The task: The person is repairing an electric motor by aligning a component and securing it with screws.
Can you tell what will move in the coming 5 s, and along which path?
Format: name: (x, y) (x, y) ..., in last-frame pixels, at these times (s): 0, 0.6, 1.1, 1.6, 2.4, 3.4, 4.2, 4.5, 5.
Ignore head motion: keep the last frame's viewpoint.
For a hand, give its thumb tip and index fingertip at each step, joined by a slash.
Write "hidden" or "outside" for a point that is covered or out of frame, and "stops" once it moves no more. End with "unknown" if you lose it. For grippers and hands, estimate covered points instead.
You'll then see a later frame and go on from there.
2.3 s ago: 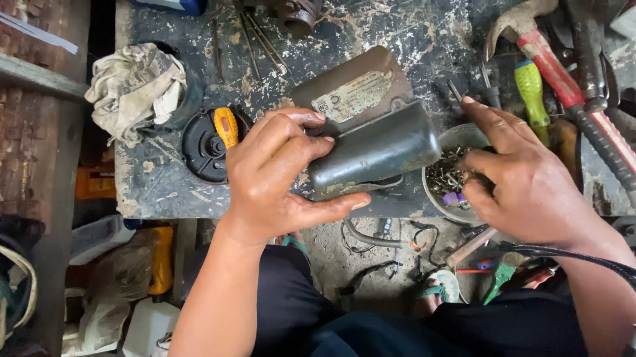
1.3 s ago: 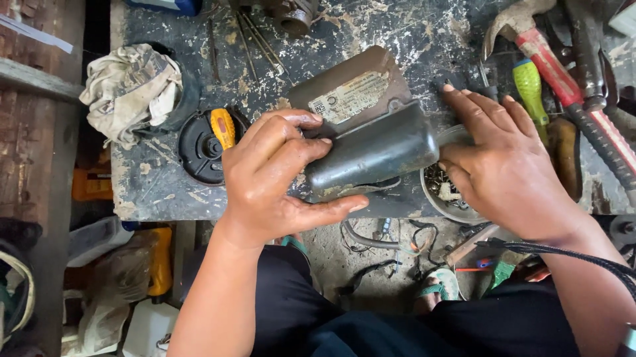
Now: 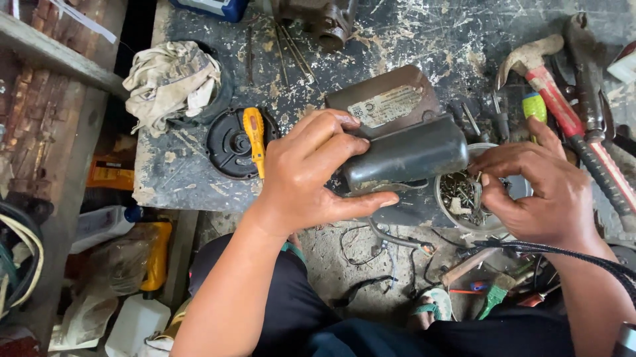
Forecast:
electric motor with dark capacitor cover: (396, 133) (398, 137) (401, 145) (409, 144) (393, 156) (408, 153) (407, 151) (413, 148) (409, 151)
left hand: (399, 196)/(362, 153) (396, 201)/(367, 149) (393, 203)/(358, 146) (399, 200)/(362, 148) (405, 192)/(372, 146) (398, 201)/(372, 150) (400, 196)/(374, 145) (404, 195)/(377, 145) (399, 195)/(373, 148)
right hand: (490, 174)/(489, 184) (484, 186)/(481, 180) (479, 192)/(482, 187) (492, 189)/(496, 186) (379, 196)/(379, 200) (380, 189)/(385, 191) (387, 189)/(390, 195) (387, 192)/(384, 188) (382, 193)/(383, 192)

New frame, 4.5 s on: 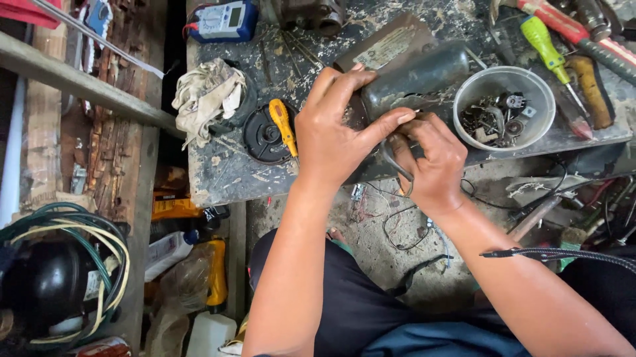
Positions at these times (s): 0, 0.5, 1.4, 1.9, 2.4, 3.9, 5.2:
right hand: (399, 131)/(396, 128) (395, 133)/(395, 132) (397, 135)/(398, 137) (399, 133)/(398, 135) (510, 92)/(514, 94) (494, 100)/(484, 88) (399, 139)/(401, 127)

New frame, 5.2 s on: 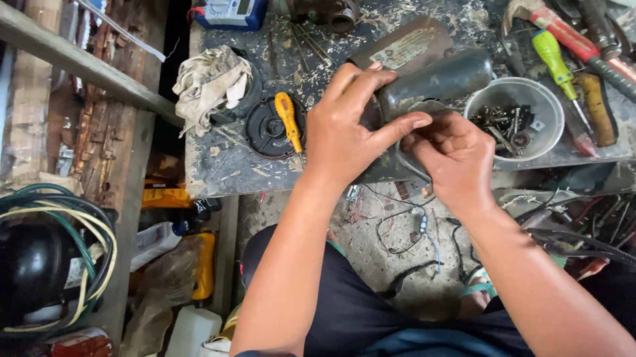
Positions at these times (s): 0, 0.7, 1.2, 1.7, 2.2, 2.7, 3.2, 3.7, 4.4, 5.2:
right hand: (410, 137)/(414, 126) (412, 132)/(418, 126) (410, 140)/(415, 127) (409, 136)/(411, 134) (409, 136)/(412, 139) (412, 136)/(414, 140) (415, 137)/(416, 146) (404, 135)/(406, 143) (404, 141)/(398, 132) (405, 139)/(399, 140)

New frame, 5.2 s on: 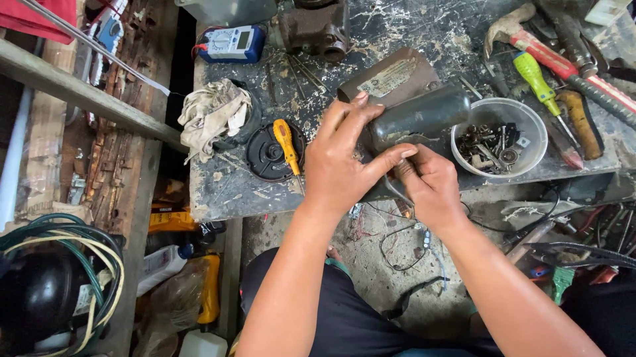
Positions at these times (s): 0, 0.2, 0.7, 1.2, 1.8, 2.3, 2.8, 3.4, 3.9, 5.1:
right hand: (396, 159)/(391, 161) (399, 157)/(393, 156) (399, 154)/(392, 155) (401, 158)/(396, 158) (402, 155)/(398, 162) (509, 121)/(516, 112) (511, 143)/(489, 149) (517, 128)/(497, 113) (501, 135)/(496, 131) (525, 116)/(526, 111)

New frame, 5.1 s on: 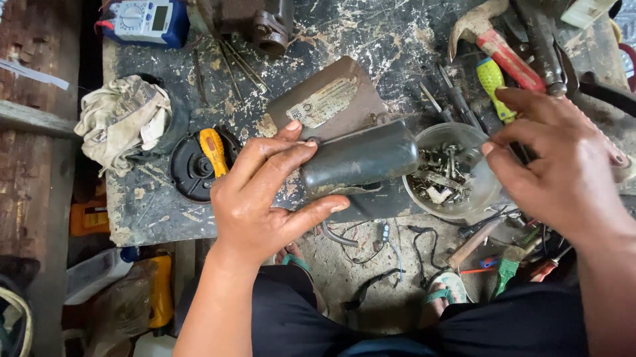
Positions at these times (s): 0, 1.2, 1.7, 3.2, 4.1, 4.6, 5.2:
right hand: (489, 148)/(492, 141) (470, 171)/(470, 166) (486, 188)/(484, 184) (474, 163)/(473, 162) (487, 168)/(482, 177) (484, 159)/(482, 158) (476, 161)/(472, 159)

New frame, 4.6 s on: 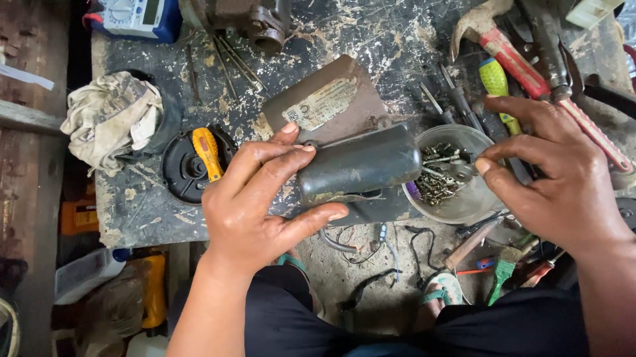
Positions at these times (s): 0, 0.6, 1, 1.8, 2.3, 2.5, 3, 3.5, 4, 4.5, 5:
right hand: (486, 162)/(484, 161) (478, 165)/(474, 163) (461, 174)/(463, 172) (485, 161)/(482, 156) (480, 163)/(477, 155) (473, 171)/(472, 166) (478, 164)/(477, 161) (481, 164)/(477, 157) (463, 189)/(468, 188) (451, 195)/(453, 190) (481, 150)/(477, 119)

